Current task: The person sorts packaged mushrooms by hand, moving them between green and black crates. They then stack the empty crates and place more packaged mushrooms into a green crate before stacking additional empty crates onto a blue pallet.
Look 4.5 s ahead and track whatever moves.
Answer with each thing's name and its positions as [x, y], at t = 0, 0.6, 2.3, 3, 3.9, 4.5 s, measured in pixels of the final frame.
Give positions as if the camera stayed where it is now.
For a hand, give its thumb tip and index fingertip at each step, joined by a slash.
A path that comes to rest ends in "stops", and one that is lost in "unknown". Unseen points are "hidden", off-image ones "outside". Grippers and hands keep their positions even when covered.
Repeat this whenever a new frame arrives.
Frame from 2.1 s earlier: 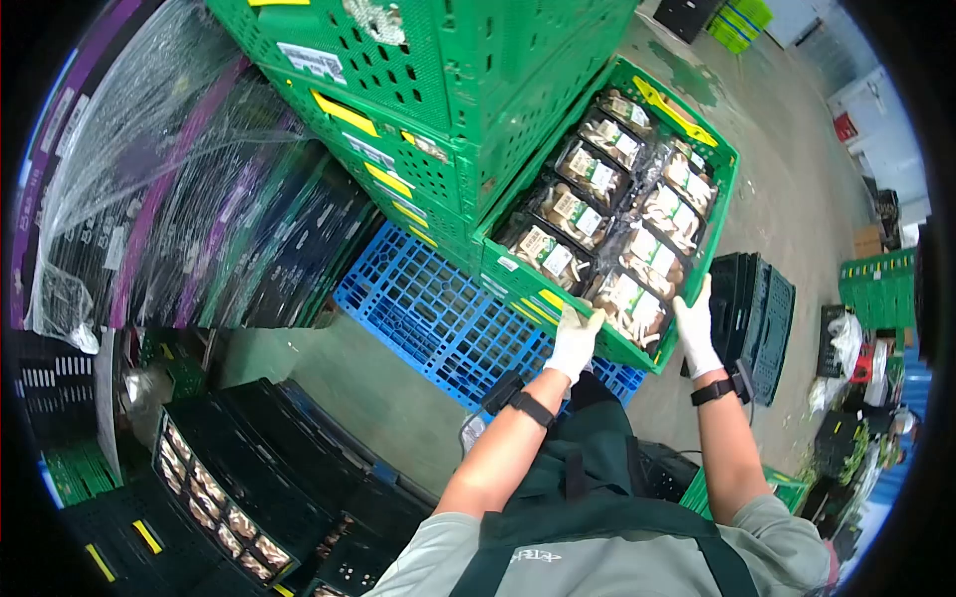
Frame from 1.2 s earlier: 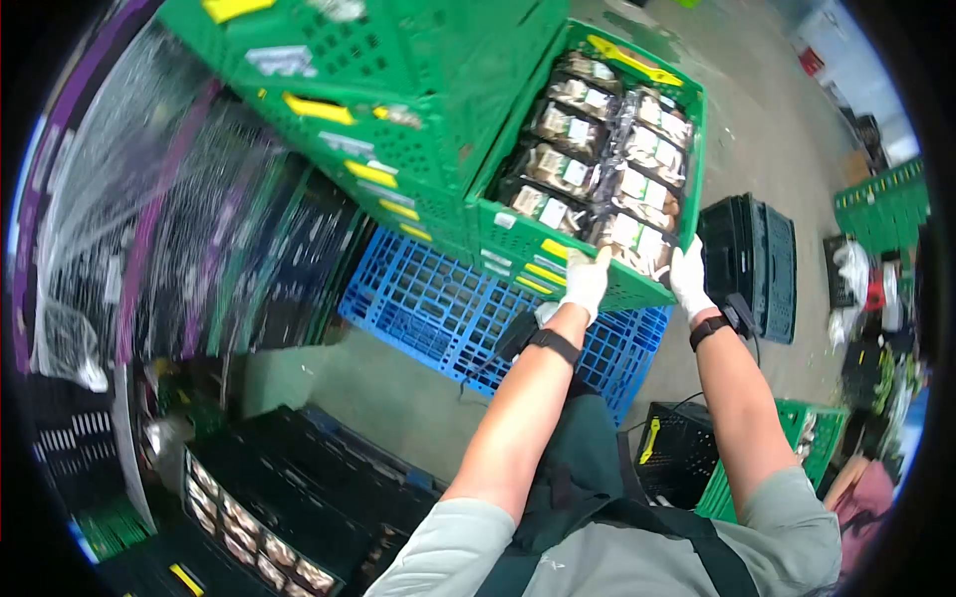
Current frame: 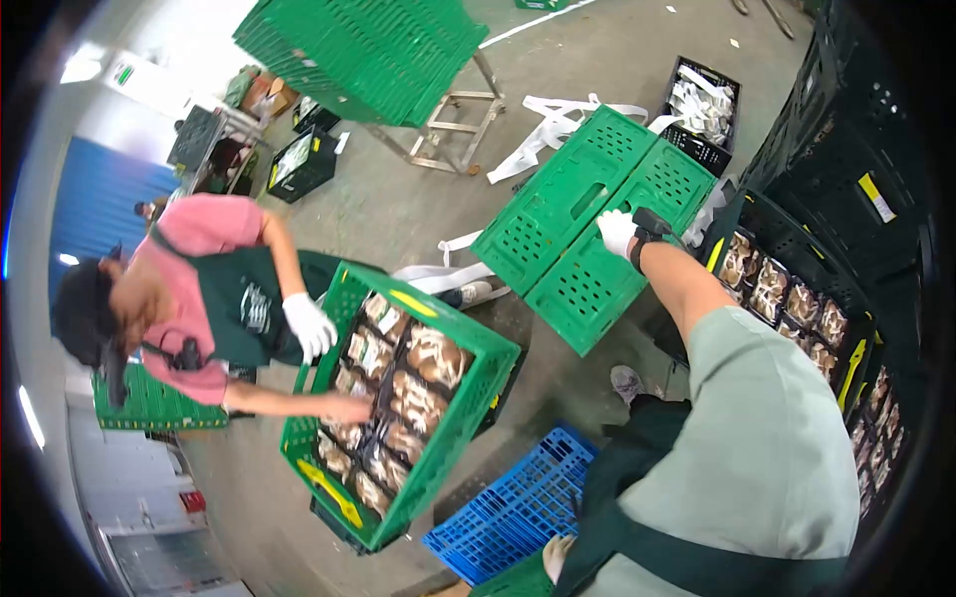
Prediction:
green folding crate: [595, 227] [563, 198] [600, 173] [605, 148] [616, 177] [616, 177]
pair of wrapped mushroom packs: hidden hidden hidden hidden [782, 334] [731, 329]
left hand: [560, 539]/[561, 534] [543, 324]/[546, 325] [599, 258]/[591, 257] [508, 259]/[506, 238] [743, 315]/[751, 302] [667, 393]/[655, 399]
right hand: [610, 234]/[603, 225] [605, 204]/[593, 194] [633, 225]/[628, 211] [679, 137]/[669, 118] [858, 408]/[860, 403] [733, 281]/[740, 289]

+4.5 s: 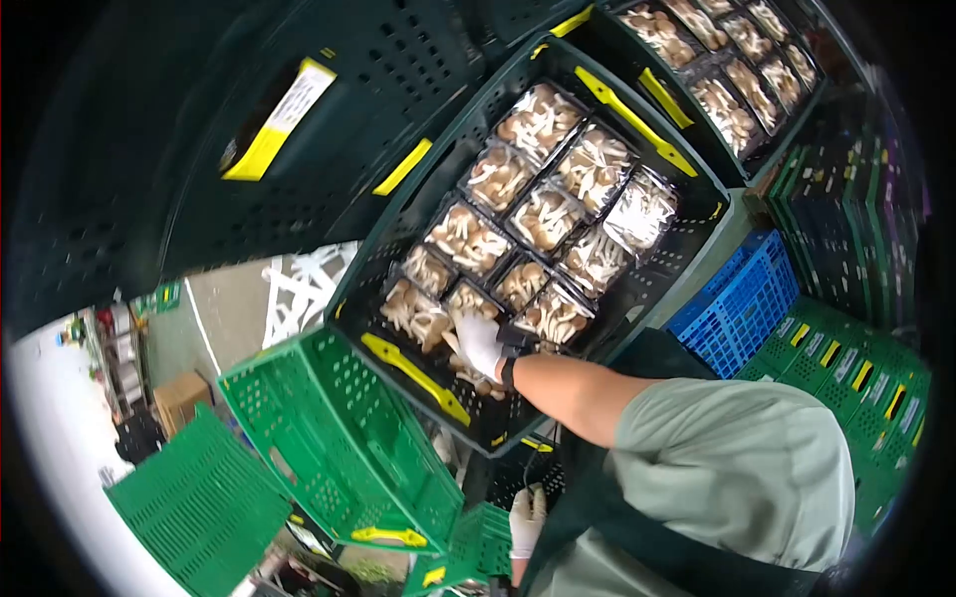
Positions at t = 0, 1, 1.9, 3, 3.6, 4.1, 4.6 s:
pair of wrapped mushroom packs: [500, 343] [784, 226] [583, 189] [329, 381] stops
wrapped mushroom pack: [593, 164] [599, 165] [460, 271] [378, 447] [368, 449] stops
wrapped mushroom pack: hidden hidden hidden hidden [546, 329] [524, 339] [481, 562]
wrapped mushroom pack: hidden hidden hidden hidden [537, 237] [561, 181] [454, 460]
left hand: [534, 490]/[538, 492] [608, 178]/[593, 171] [431, 300]/[427, 300] [333, 425]/[324, 423] [532, 317]/[515, 305] [497, 324]/[502, 333] [475, 583]/[476, 578]
right hand: [442, 331]/[456, 310] [809, 231]/[806, 238] [625, 195]/[632, 196] [404, 255]/[417, 232] [525, 271]/[516, 266] [532, 159]/[538, 146] [431, 439]/[441, 427]

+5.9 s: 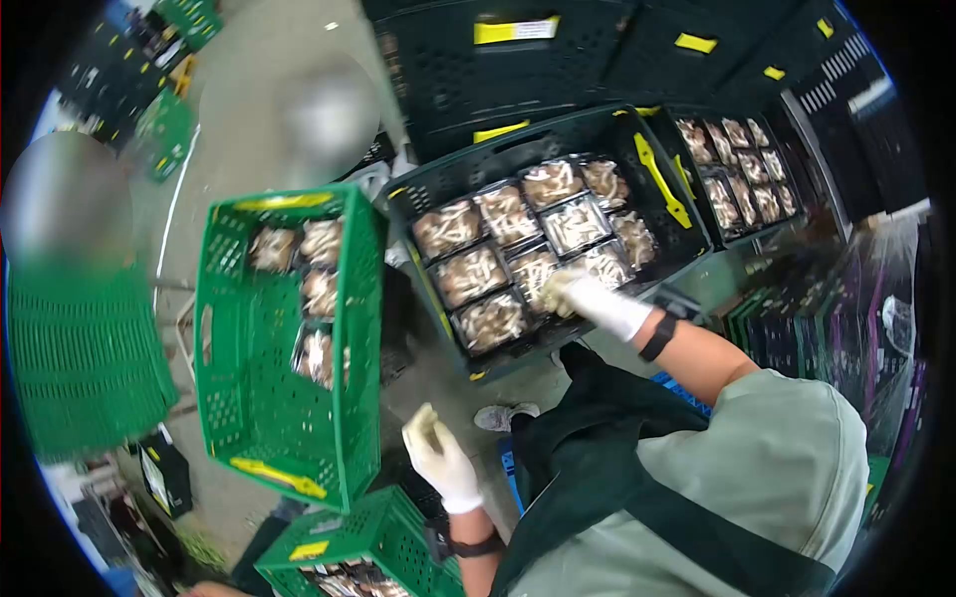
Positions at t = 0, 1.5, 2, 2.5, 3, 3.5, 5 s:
pair of wrapped mushroom packs: hidden [494, 270] [264, 406] stops
pair of wrapped mushroom packs: hidden [567, 225] [579, 196] [277, 296] [323, 267] [323, 267] hidden
pair of wrapped mushroom packs: hidden hidden hidden hidden hidden [595, 244] [319, 417]
left hand: [439, 424]/[432, 410] [469, 260]/[474, 274] [226, 409]/[221, 418] [233, 395]/[228, 406] [279, 321]/[260, 298] [250, 343]/[241, 333] [305, 454]/[275, 447]
right hand: [549, 291]/[545, 298] [575, 197]/[581, 191] [571, 158]/[578, 154] [214, 297]/[208, 290] [240, 237]/[240, 222] [575, 218]/[586, 212] [284, 373]/[289, 366]

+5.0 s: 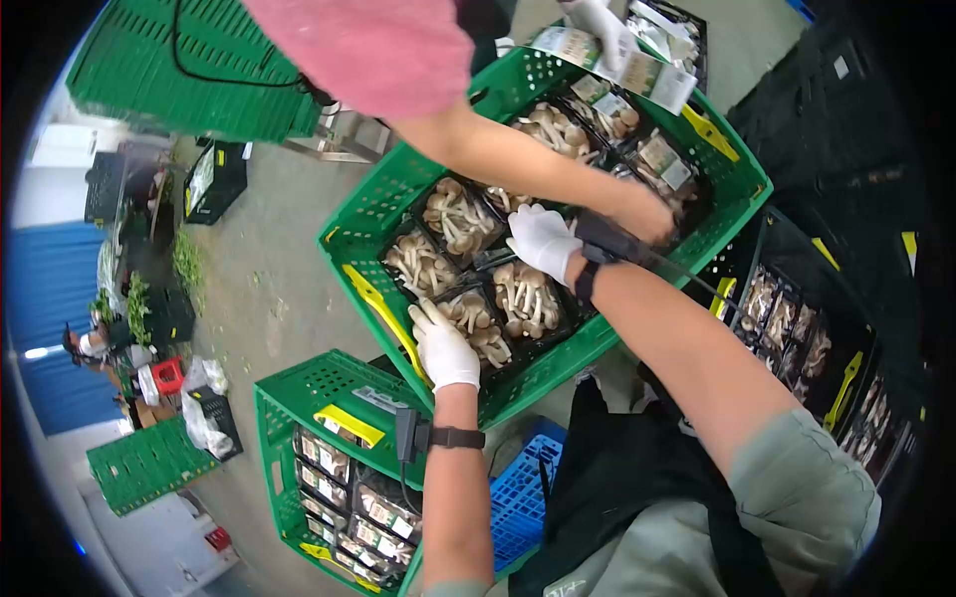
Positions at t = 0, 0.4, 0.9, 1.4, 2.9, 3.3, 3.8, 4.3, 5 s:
green crate of labelled mushroom packs: [351, 478] [351, 478] [349, 505] [366, 503] outside outside outside outside outside
pair of wrapped mushroom packs: [500, 310] [498, 324] [488, 335] stops
left hand: [451, 336]/[423, 301] [517, 375]/[488, 346] outside outside outside outside outside outside outside
right hand: [507, 234]/[515, 231] [516, 312]/[501, 295] [356, 448]/[347, 417] [316, 408]/[329, 416] outside outside outside outside outside

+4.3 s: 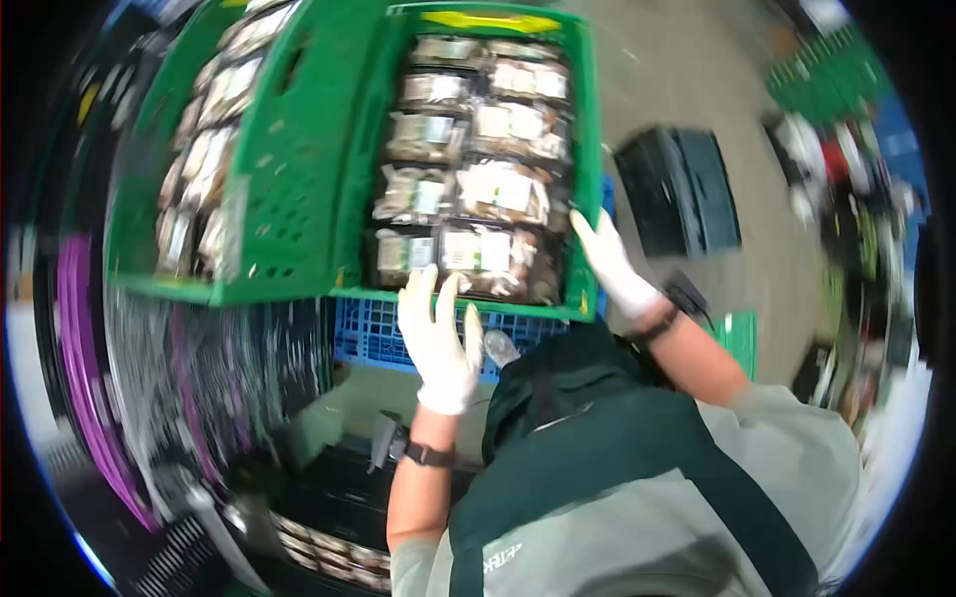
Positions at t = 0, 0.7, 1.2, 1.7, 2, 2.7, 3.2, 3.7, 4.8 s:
green crate of labelled mushroom packs: [471, 161] [664, 297] [683, 578] hidden hidden hidden hidden hidden hidden
collapsed green crate: hidden [709, 388] [709, 388] [709, 405] [707, 383] [708, 429] stops
pair of wrapped mushroom packs: hidden hidden hidden hidden hidden [539, 534] [542, 519] [508, 518] [750, 520]
pair of wrapped mushroom packs: hidden hidden hidden hidden hidden [492, 555] [497, 527] [459, 538] [681, 517]
left hand: [466, 309]/[453, 276] [472, 274]/[457, 279] [588, 352]/[598, 335] [718, 400]/[725, 394] [715, 394]/[727, 390] [543, 549]/[535, 550] [536, 540]/[537, 542] [508, 539]/[507, 540] [755, 558]/[757, 554]
right hand: [578, 217]/[583, 209] [629, 247]/[613, 232] outside/[632, 596] [715, 548]/[720, 543] [670, 520]/[669, 514] [482, 563]/[480, 562] [491, 539]/[487, 537] [460, 541]/[464, 541] [684, 536]/[684, 531]

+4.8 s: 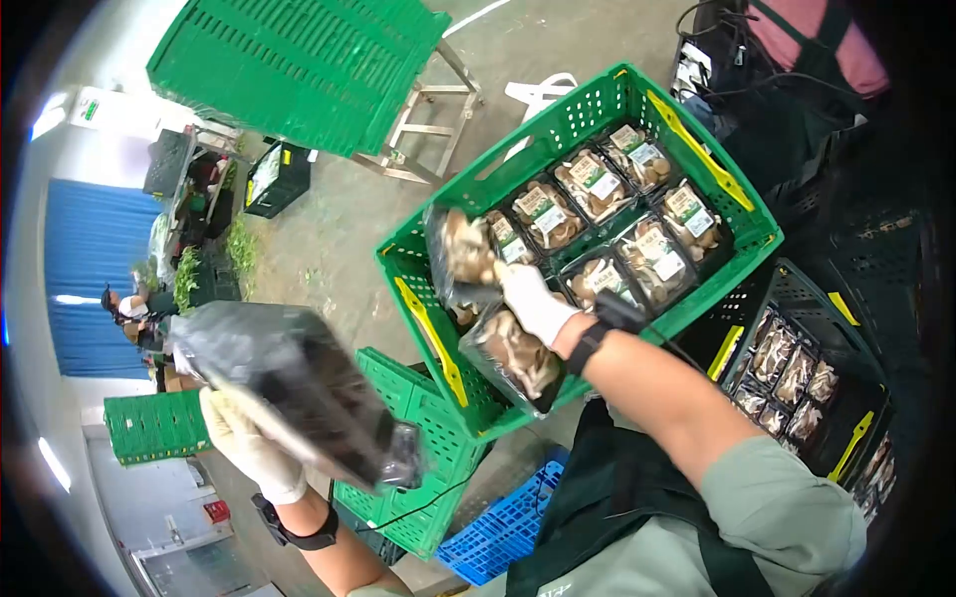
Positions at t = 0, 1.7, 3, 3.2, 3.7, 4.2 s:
pair of wrapped mushroom packs: [299, 391] hidden [490, 267] [490, 267] [490, 267] hidden
pair of wrapped mushroom packs: [493, 306] hidden [642, 324] [642, 324] hidden hidden
pair of wrapped mushroom packs: hidden [741, 336] [795, 365] [822, 297] [661, 249] [669, 239]
left hand: [218, 391]/[221, 366] [598, 415]/[596, 382] [585, 351]/[591, 329] [626, 286]/[634, 257] [620, 297]/[627, 275] [700, 302]/[697, 286]
right hand: [495, 270]/[494, 279] [738, 343]/[734, 347] [830, 358]/[835, 369] [861, 297]/[876, 292] [652, 226]/[640, 201] [885, 405]/[888, 399]

